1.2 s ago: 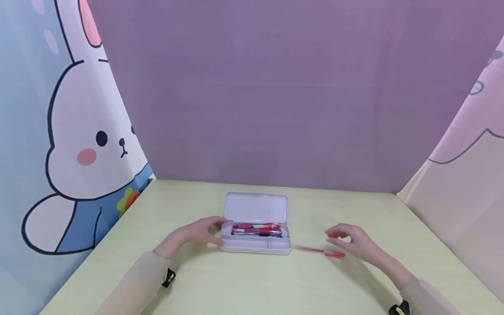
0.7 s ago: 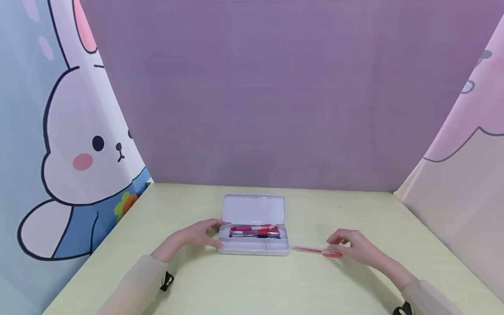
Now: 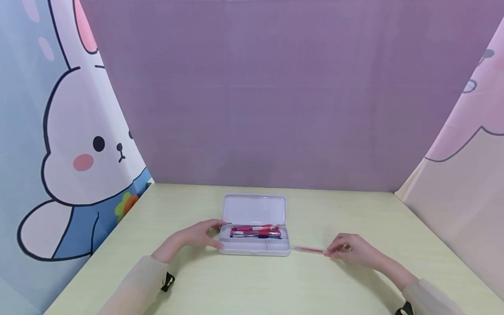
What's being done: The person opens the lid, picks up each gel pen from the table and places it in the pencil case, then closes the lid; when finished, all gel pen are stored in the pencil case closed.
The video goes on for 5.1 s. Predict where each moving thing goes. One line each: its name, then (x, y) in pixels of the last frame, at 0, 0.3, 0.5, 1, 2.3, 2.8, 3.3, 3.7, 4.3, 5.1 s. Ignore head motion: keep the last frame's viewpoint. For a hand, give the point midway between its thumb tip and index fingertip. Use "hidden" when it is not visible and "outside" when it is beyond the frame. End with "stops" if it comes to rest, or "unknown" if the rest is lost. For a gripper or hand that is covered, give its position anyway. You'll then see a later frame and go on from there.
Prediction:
pink gel pen: (317, 251) (317, 250) (317, 248) (322, 245) (284, 226) (267, 225) (257, 228) (254, 232) stops
right hand: (328, 255) (329, 255) (330, 254) (335, 245) (297, 228) (282, 228) (269, 230) (265, 235) (268, 232) (272, 221)

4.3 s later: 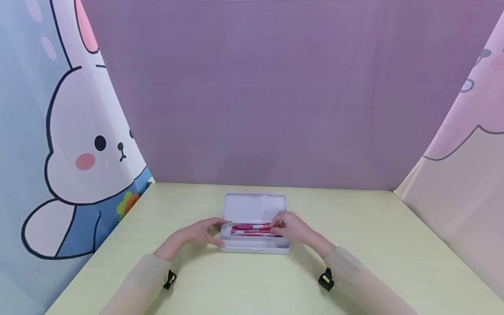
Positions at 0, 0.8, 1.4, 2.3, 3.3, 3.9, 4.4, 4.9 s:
translucent lilac pencil case: (255, 235) (255, 235) (255, 235) (255, 234) (253, 238) (268, 235) stops
left hand: (224, 234) (225, 234) (225, 235) (222, 229) (226, 233) (241, 230) stops
right hand: (269, 230) (273, 219) (278, 196) (281, 209) (276, 236) (291, 233) stops

